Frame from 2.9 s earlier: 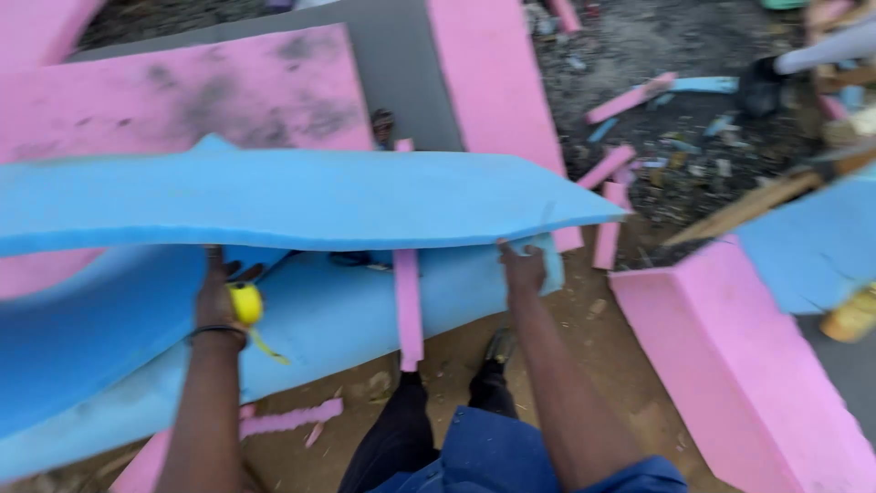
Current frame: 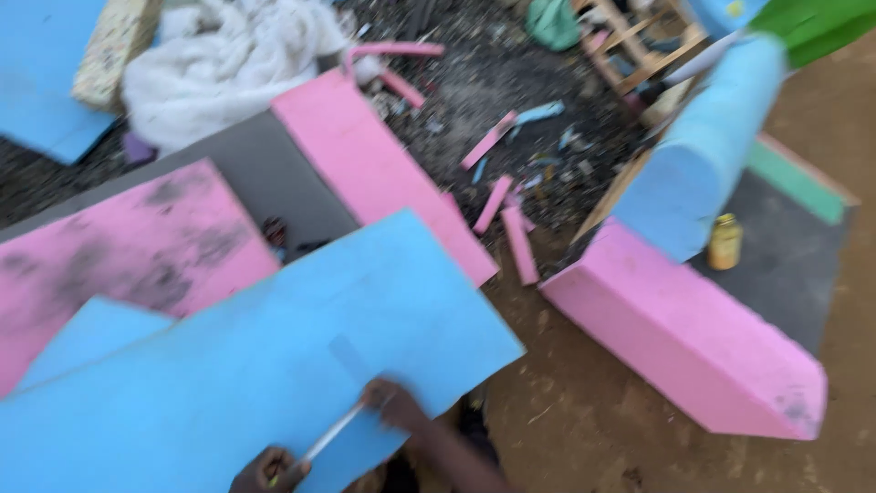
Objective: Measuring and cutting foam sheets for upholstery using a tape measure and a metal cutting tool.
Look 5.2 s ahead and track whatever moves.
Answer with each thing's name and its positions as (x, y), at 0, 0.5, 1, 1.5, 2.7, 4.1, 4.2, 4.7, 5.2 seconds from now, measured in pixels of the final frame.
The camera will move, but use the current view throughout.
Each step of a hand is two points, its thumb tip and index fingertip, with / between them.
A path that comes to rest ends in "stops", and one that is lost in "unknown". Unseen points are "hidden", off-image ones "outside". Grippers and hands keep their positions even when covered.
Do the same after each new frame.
yellow tape measure: (283, 477) outside outside outside (343, 440) (235, 490) outside stops
metal hacksaw blade: (353, 362) (537, 338) (516, 345) (510, 344) (526, 354) hidden hidden hidden hidden
left hand: (310, 461)/(284, 477) outside outside (317, 457)/(311, 474) (355, 423)/(341, 447) (260, 455)/(234, 471) (242, 466)/(211, 479) (234, 483)/outside (234, 481)/outside
right hand: (385, 428)/(364, 393) (513, 316)/(514, 315) (500, 329)/(500, 328) (500, 336)/(501, 325) (505, 330)/(501, 330) (538, 340)/(516, 327) (534, 330)/(522, 342) (517, 317)/(518, 315) (506, 330)/(515, 336)

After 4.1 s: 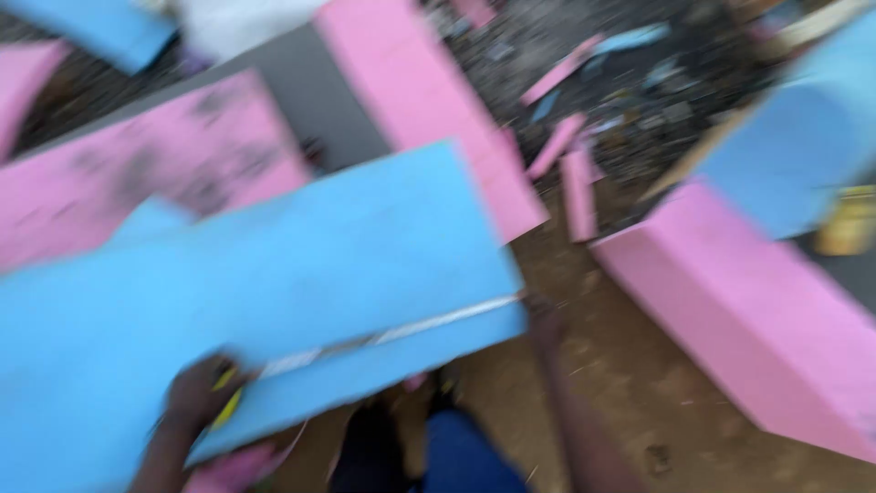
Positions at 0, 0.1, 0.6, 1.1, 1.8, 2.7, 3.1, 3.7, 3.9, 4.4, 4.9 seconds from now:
yellow tape measure: (226, 397) (204, 404) (223, 399) (214, 401) (227, 399) (225, 408) (211, 351) (167, 281) (170, 271) (200, 249) (214, 255)
metal hacksaw blade: hidden hidden hidden hidden (332, 415) (399, 384) (408, 364) (407, 361) (406, 364) (387, 343) (325, 323)
left hand: (256, 371)/(234, 379) (240, 377)/(215, 382) (230, 390)/(215, 397) (229, 389)/(213, 397) (241, 384)/(226, 393) (243, 388)/(247, 391) (233, 314)/(239, 320) (190, 251)/(190, 260) (185, 244)/(187, 248) (205, 242)/(211, 245) (219, 248)/(219, 255)
right hand: (561, 310)/(539, 293) (556, 299)/(540, 310) (541, 282)/(544, 280) (517, 296)/(527, 303) (332, 432)/(339, 426) (381, 361)/(389, 365) (397, 366)/(400, 380) (397, 361)/(397, 371) (393, 363)/(399, 369) (376, 343)/(381, 351) (302, 293)/(316, 269)

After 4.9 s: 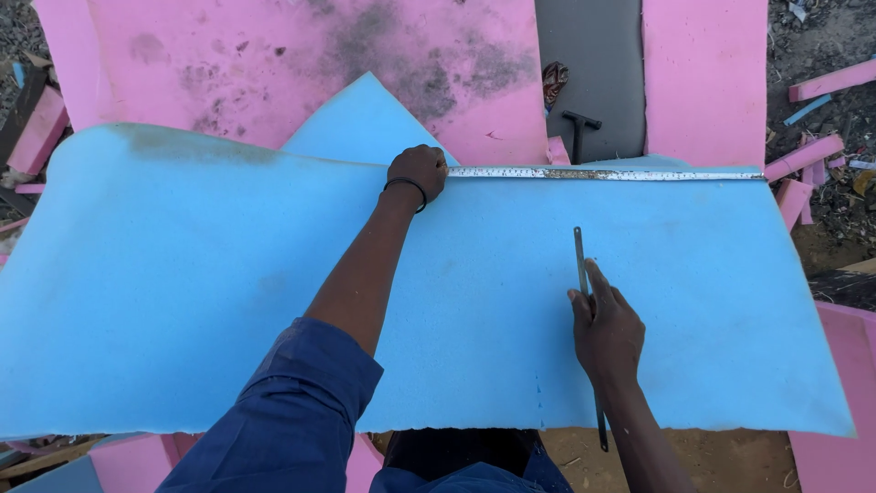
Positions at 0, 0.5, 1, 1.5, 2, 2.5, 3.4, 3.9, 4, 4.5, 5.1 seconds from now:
yellow tape measure: (435, 174) (437, 180) (439, 180) (459, 179) (479, 201) (442, 196) hidden hidden hidden hidden hidden
metal hacksaw blade: (590, 336) (552, 291) (536, 273) (565, 331) (564, 291) (551, 278) (526, 271) (528, 276) (528, 261) (517, 201) (515, 232)
left hand: (444, 168)/(441, 176) (443, 176)/(439, 180) (445, 174)/(441, 179) (469, 180)/(466, 177) (521, 174)/(511, 192) (484, 183)/(465, 141) (486, 192)/(478, 151) (497, 169)/(475, 161) (495, 168)/(473, 162) stops
right hand: (574, 290)/(590, 264) (535, 250)/(536, 223) (524, 236)/(519, 213) (543, 292)/(565, 265) (562, 286)/(554, 300) (545, 306)/(560, 262) (527, 306)/(522, 302) (528, 329)/(533, 332) (527, 309)/(534, 316) (516, 242)/(522, 246) (518, 273)/(523, 277)

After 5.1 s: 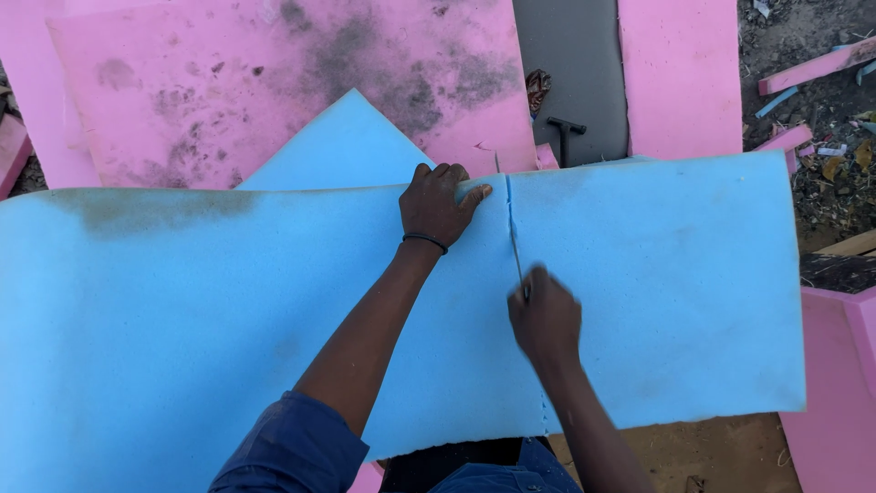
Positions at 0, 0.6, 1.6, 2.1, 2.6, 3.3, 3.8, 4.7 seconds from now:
long blue foam sheet: (404, 315) (406, 335) (424, 312) (437, 270) (461, 258) (260, 323) (281, 301) (818, 287)
small blue foam panel: hidden hidden hidden hidden hidden (621, 235) outside outside
yellow tape measure: hidden (472, 226) (467, 219) (474, 180) (453, 175) (405, 305) (404, 302) outside
metal hacksaw blade: (515, 252) (531, 351) (521, 305) (612, 380) (684, 441) (736, 304) (820, 410) outside
left hand: (488, 184)/(465, 184) (530, 220)/(497, 195) (531, 194)/(516, 182) (536, 154)/(512, 137) (510, 148)/(487, 129) (485, 294)/(458, 255) (482, 278)/(455, 257) outside
right hand: (521, 293)/(526, 297) (541, 391)/(540, 383) (524, 321)/(527, 326) unknown

